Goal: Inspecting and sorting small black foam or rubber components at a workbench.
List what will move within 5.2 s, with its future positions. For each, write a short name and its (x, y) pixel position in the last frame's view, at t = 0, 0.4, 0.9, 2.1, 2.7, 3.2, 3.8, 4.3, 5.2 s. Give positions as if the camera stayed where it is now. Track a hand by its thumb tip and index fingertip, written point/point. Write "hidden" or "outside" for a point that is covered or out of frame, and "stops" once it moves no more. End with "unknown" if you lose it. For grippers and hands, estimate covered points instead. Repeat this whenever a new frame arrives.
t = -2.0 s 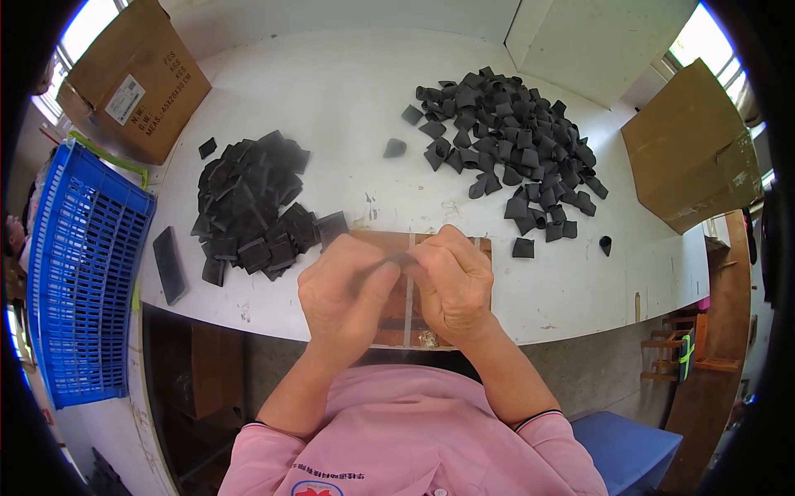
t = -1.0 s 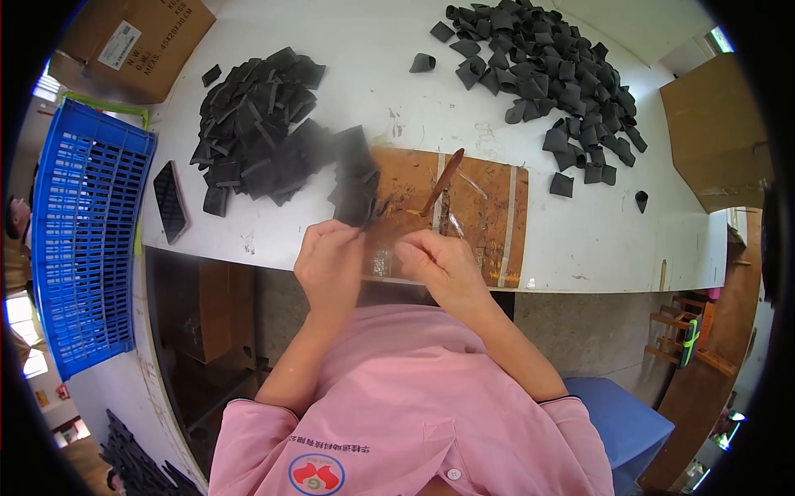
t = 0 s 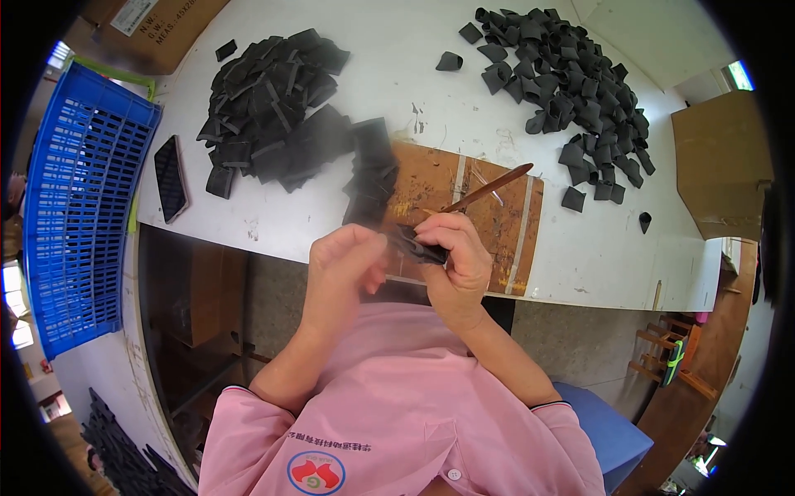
black fabric sleeve piece: (420, 247) (395, 246) (382, 234) (421, 255) (438, 265) (474, 177) (496, 187) (456, 184) hidden
left hand: (375, 237)/(379, 249) (370, 230)/(373, 237) (374, 236)/(377, 231) (414, 261)/(411, 260) (426, 262)/(425, 240) (431, 164)/(461, 144) (470, 162)/(472, 153) (419, 157)/(427, 170) (368, 226)/(367, 225)
right hand: (421, 252)/(423, 234) (417, 252)/(410, 236) (389, 250)/(396, 228) (431, 263)/(439, 254) (462, 255)/(453, 262) (505, 145)/(496, 190) (466, 221)/(516, 166) (474, 197)/(499, 202) (419, 251)/(420, 269)

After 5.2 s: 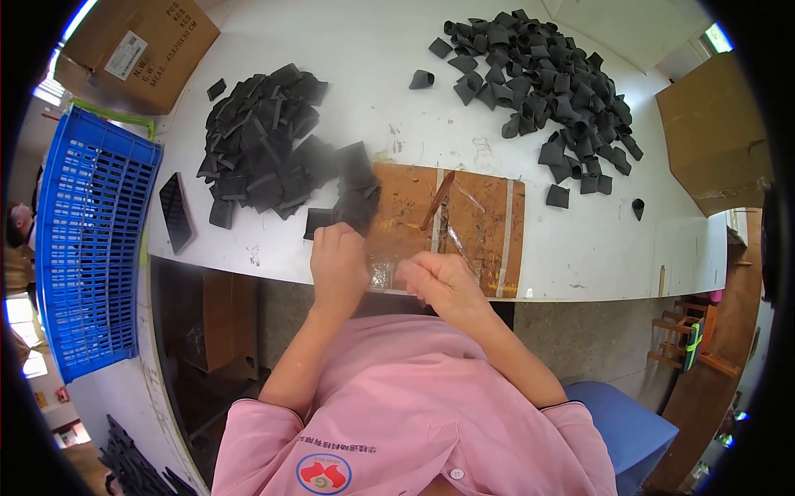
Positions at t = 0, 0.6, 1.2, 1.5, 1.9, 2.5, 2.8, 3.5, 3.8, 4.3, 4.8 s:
black fabric sleeve piece: (352, 218) (354, 230) (393, 253) (416, 252) (406, 261) (394, 249) (401, 244) (407, 243) (400, 243) (417, 244) (427, 194)
left hand: (359, 245)/(357, 244) (372, 258)/(370, 256) (377, 274)/(379, 261) (375, 262)/(379, 259) (386, 258)/(390, 262) (386, 263)/(387, 261) (383, 244)/(381, 236) (391, 256)/(388, 258) (395, 255)/(393, 250) (393, 243)/(394, 229) (396, 184)/(411, 155)
right hand: (404, 264)/(409, 281) (391, 251)/(390, 260) (388, 262)/(388, 267) (413, 264)/(418, 247) (423, 271)/(419, 254) (401, 269)/(407, 257) (411, 258)/(413, 251) (422, 253)/(426, 254) (411, 256)/(415, 248) (430, 244)/(430, 258) (447, 166)/(449, 201)

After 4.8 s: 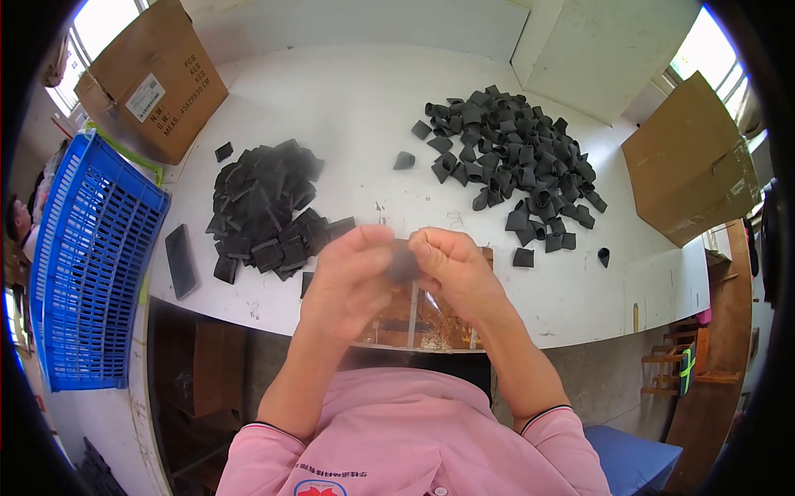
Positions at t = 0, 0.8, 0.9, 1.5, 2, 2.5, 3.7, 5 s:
black fabric sleeve piece: (400, 262) (420, 267) (415, 264) (393, 255) (406, 247) (461, 226) hidden hidden
black fabric sleeve piece: (307, 284) (307, 284) (307, 284) (307, 284) (307, 284) (307, 284) (382, 299) (404, 264)
left hand: (377, 254)/(388, 232) (400, 254)/(408, 233) (392, 251)/(398, 239) (363, 248)/(372, 250) (397, 256)/(397, 253) (347, 276)/(345, 273) (369, 306)/(365, 306) (382, 254)/(392, 233)
right hand: (415, 240)/(418, 267) (408, 277)/(428, 250) (395, 288)/(421, 250) (412, 269)/(422, 264) (422, 261)/(424, 248) (476, 221)/(466, 229) (386, 316)/(397, 306) (417, 242)/(419, 269)

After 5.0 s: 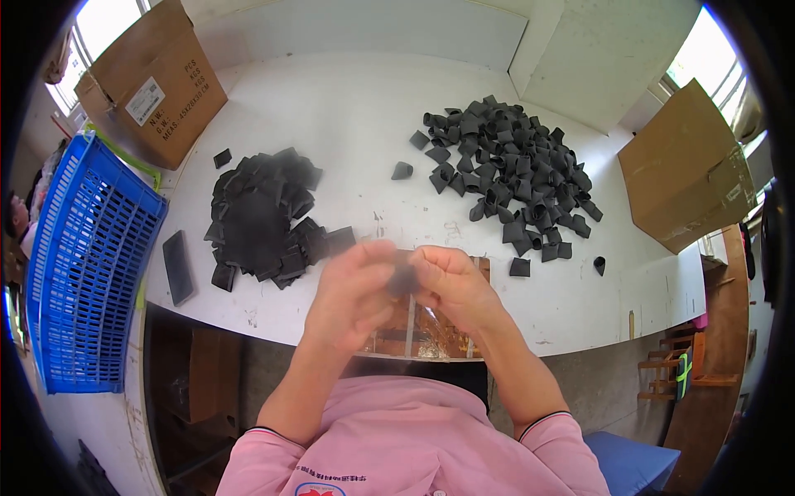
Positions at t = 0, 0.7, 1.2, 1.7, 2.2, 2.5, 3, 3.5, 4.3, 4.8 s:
black fabric sleeve piece: (402, 274) (384, 258) (401, 264) (399, 272) (413, 246) hidden hidden hidden hidden hidden
black fabric sleeve piece: hidden hidden hidden hidden hidden (345, 285) (380, 304) (393, 307) (402, 275) (411, 275)
left hand: (382, 264)/(392, 243) (345, 248)/(354, 249) (406, 267)/(402, 253) (408, 271)/(402, 263) (378, 279)/(376, 263) (352, 312)/(353, 302) (372, 311)/(371, 317) (371, 307)/(363, 298) (373, 267)/(393, 246) (389, 261)/(394, 257)
right hand: (417, 252)/(418, 279) (407, 273)/(420, 257) (412, 275)/(421, 263) (412, 277)/(426, 280) (449, 235)/(446, 245) (417, 305)/(415, 306) (381, 330)/(387, 321) (399, 311)/(400, 307) (418, 252)/(416, 279) (402, 292)/(426, 258)

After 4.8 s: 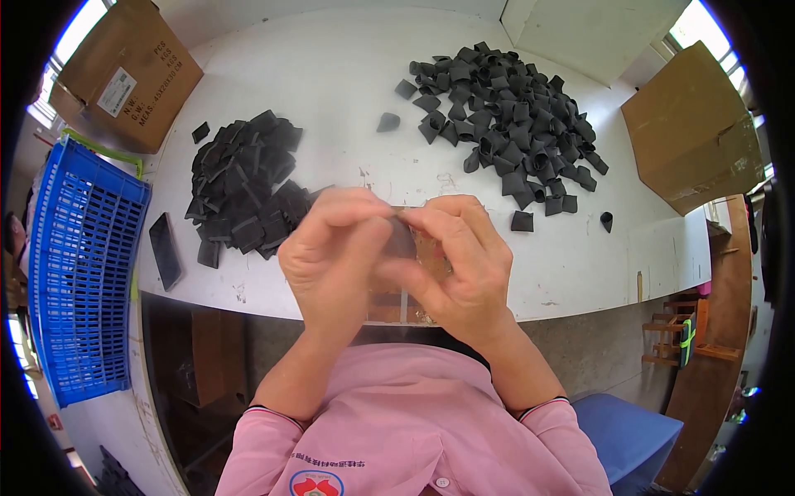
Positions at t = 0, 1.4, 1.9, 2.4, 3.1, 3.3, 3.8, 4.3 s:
black fabric sleeve piece: (397, 237) (523, 77) hidden hidden hidden hidden hidden hidden
black fabric sleeve piece: hidden (336, 228) (375, 285) (407, 291) (400, 280) (396, 277) (378, 222) (406, 235)
left hand: (370, 221)/(375, 216) (337, 230)/(330, 212) (357, 270)/(357, 271) (388, 296)/(388, 293) (383, 280)/(379, 262) (373, 267)/(373, 248) (345, 214)/(364, 192) (391, 232)/(380, 185)
right hand: (389, 257)/(414, 215) (510, 145)/(485, 150) (381, 291)/(391, 277) (415, 272)/(406, 279) (415, 271)/(412, 271) (415, 258)/(413, 280) (398, 193)/(402, 229) (410, 233)/(424, 212)

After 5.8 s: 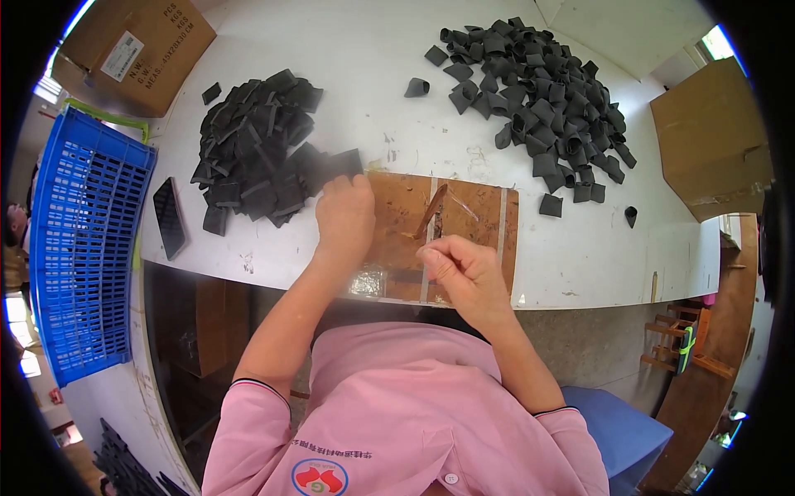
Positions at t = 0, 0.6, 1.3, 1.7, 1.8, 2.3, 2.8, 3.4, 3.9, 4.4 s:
black fabric sleeve piece: hidden (354, 208) (419, 255) (438, 236) (436, 210) (439, 210) (409, 202) (414, 182) (545, 62) hidden
black fabric sleeve piece: hidden hidden (350, 209) (350, 209) hidden hidden hidden hidden (351, 207) (385, 231)
left hand: (359, 202)/(356, 192) (350, 196)/(348, 197) (398, 253)/(399, 231) (390, 224)/(404, 201) (385, 199)/(412, 166) (426, 195)/(439, 168) (362, 194)/(378, 186) (394, 186)/(408, 197) (348, 233)/(353, 213) (370, 238)/(367, 236)
right hand: (429, 253)/(426, 258) (403, 275)/(408, 269) (434, 249)/(439, 237) (468, 210)/(455, 240) (466, 167)/(456, 206) (435, 222)/(462, 185) (432, 215)/(447, 203) (428, 206)/(444, 200) (535, 131)/(511, 134) (401, 267)/(408, 257)

